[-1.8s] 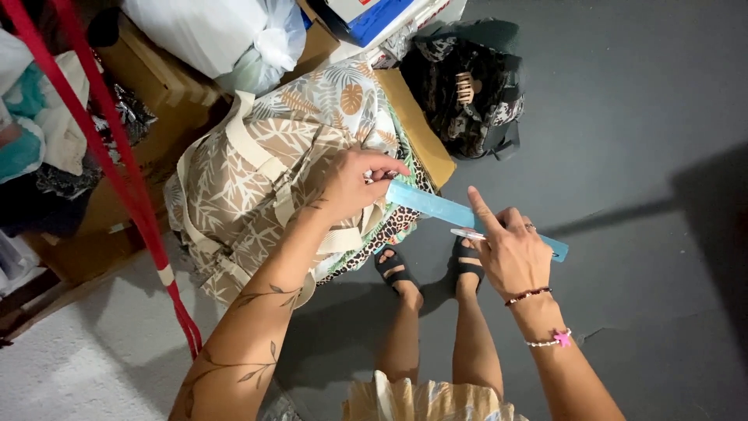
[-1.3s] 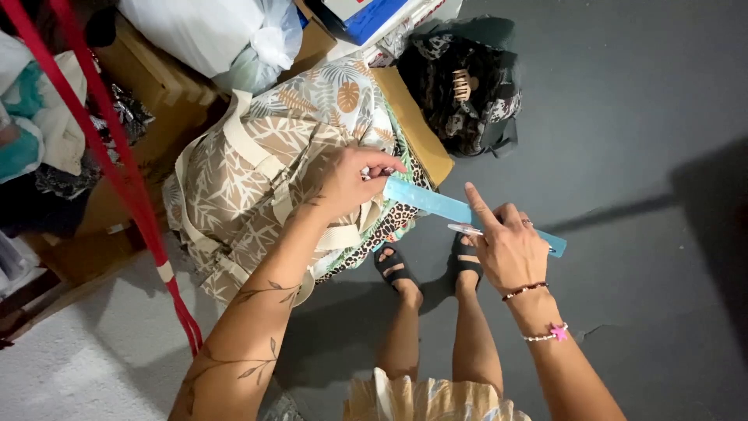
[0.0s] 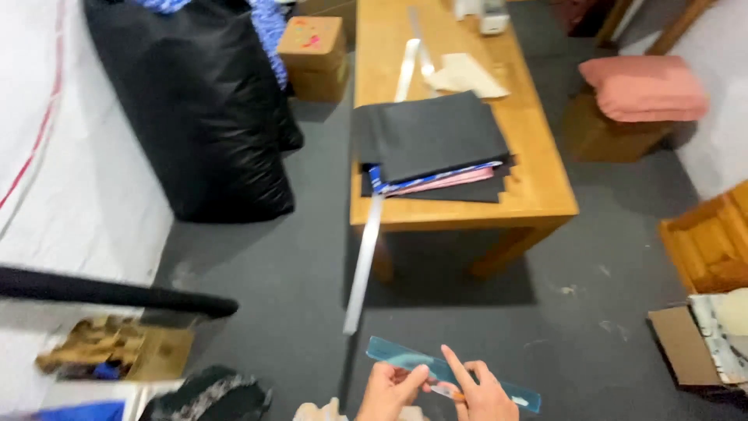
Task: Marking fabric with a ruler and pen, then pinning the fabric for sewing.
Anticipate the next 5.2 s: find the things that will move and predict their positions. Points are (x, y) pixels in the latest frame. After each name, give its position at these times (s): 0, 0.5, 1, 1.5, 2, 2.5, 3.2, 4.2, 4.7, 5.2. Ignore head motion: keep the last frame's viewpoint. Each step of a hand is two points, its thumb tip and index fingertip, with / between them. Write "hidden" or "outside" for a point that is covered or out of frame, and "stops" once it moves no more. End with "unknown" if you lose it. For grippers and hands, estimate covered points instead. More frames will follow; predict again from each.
translucent teal ruler: (453, 374) (562, 252) (700, 140) (636, 16) outside outside outside outside outside outside
orange pen with clear cap: (460, 396) (599, 252) (695, 151) (646, 18) outside outside outside outside stops
left hand: (426, 367)/(432, 376) (605, 198)/(601, 205) (672, 146)/(661, 147) (629, 13)/(626, 17) outside outside outside outside outside outside
right hand: (450, 379)/(446, 343) (584, 263)/(582, 244) (693, 145)/(687, 127) (638, 27)/(626, 6) outside outside outside outside outside outside

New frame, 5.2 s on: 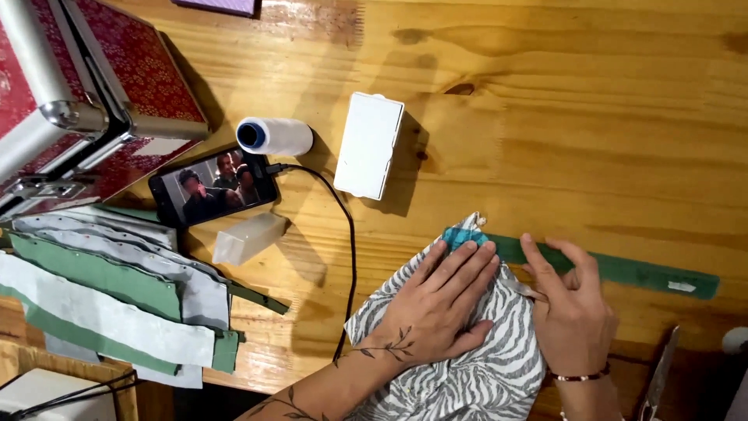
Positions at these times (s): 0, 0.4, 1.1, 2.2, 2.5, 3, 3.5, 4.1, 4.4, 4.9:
orange pen with clear cap: (542, 297) (537, 299) (540, 302) (539, 299) (540, 299) (535, 291) (532, 287) stops
left hand: (492, 321)/(499, 259) (490, 317)/(491, 253) stops
right hand: (563, 289)/(525, 240) (557, 270)/(528, 241) (559, 278)/(529, 242) (561, 295)/(530, 238) (564, 283)/(530, 239) (566, 285)/(529, 236) (567, 279)/(530, 235) (563, 277)/(530, 235) (564, 272)/(530, 236) (553, 265)/(530, 236)

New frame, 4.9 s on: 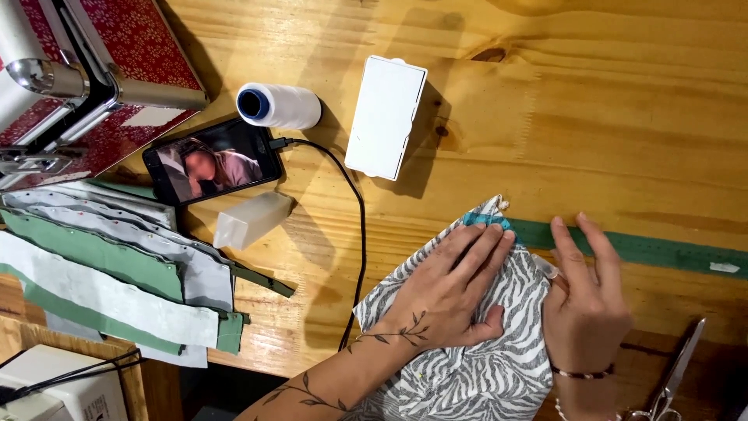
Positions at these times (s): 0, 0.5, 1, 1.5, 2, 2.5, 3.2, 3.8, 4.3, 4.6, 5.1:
orange pen with clear cap: (555, 274) (688, 275) (624, 206) (576, 217) (584, 214) (580, 214) (628, 224) (612, 223) (613, 222) (626, 220) (611, 220)
right hand: (577, 254)/(555, 223) (742, 300)/(676, 262) (558, 205)/(571, 199) (502, 213)/(510, 208) (511, 203)/(516, 209) (502, 202)/(511, 208) (553, 211)/(566, 212) (524, 209)/(535, 212) (528, 209)/(536, 213) (541, 209)/(551, 213) (531, 209)/(541, 213)

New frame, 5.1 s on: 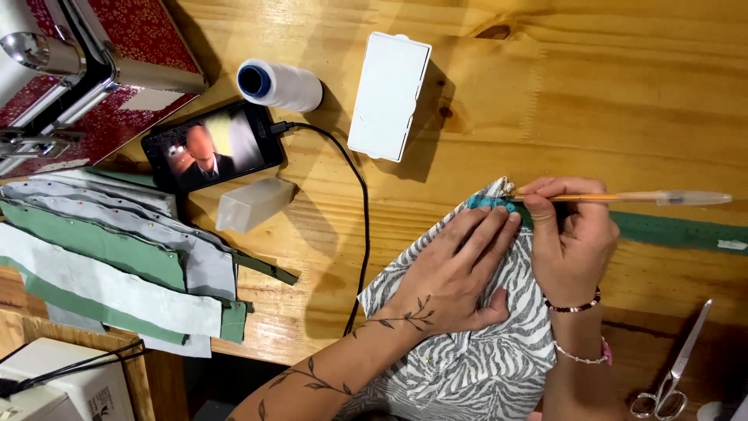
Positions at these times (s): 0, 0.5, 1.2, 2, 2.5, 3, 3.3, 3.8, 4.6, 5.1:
translucent teal ruler: (619, 226) (602, 225) (611, 231) (629, 170) (639, 177) (639, 177) (639, 177) (639, 177) (615, 179) (608, 226)
orange pen with clear cap: (615, 198) (660, 238) (615, 241) (618, 195) hidden hidden hidden (603, 224) (644, 174) (601, 220)
grey zebra-print fabric: (459, 315) (464, 320) (463, 331) (479, 350) (586, 400) (498, 373) (472, 323) (459, 366) (457, 321) (448, 317)
left hand: (504, 289)/(515, 218) (502, 291)/(514, 219) (504, 295)/(515, 237) (456, 283)/(449, 286) outside/(489, 356) outside/(528, 407) (561, 347)/(530, 303) (534, 388)/(550, 381) (497, 286)/(483, 216) (489, 269)/(469, 203)
right hand: (534, 189)/(544, 193) (619, 209)/(638, 215) (580, 231)/(582, 214) (602, 164)/(614, 141) unknown

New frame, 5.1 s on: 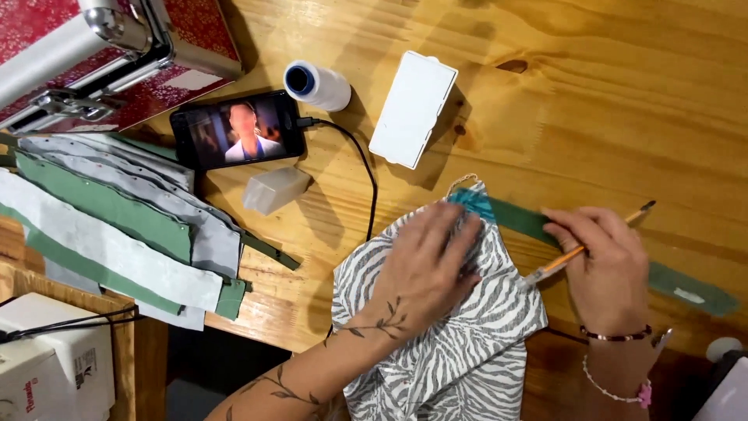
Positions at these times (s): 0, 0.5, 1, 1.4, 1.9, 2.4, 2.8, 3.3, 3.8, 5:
translucent teal ruler: (594, 250) (576, 233) (575, 235) (575, 237) stops
orange pen with clear cap: (588, 244) (594, 247) (585, 257) stops
left hand: (481, 277)/(473, 214) (481, 271)/(487, 221) stops
right hand: (551, 226)/(545, 207) (531, 233)/(539, 208) (532, 231)/(535, 211) (528, 230)/(535, 214) (519, 235)/(537, 217) stops

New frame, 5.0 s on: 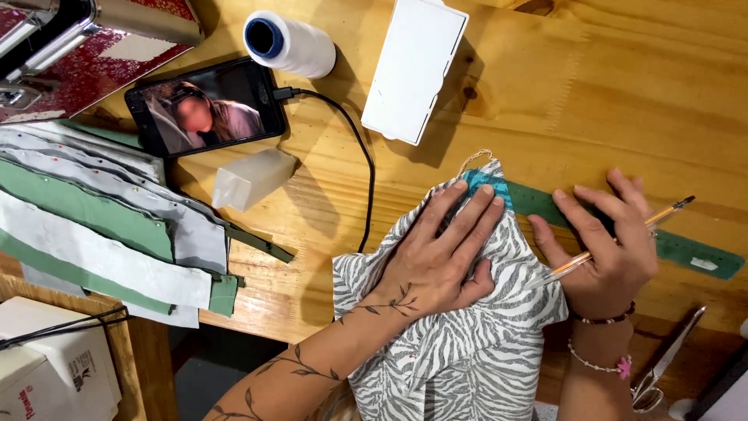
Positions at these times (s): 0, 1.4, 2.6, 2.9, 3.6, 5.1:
orange pen with clear cap: (614, 241) (612, 241) (614, 241) (615, 242) (644, 240) (595, 163)
right hand: (536, 212)/(557, 197) (530, 214)/(554, 197) (555, 211)/(570, 190) (561, 211)/(571, 189) (640, 210)/(640, 172) (510, 165)/(519, 162)

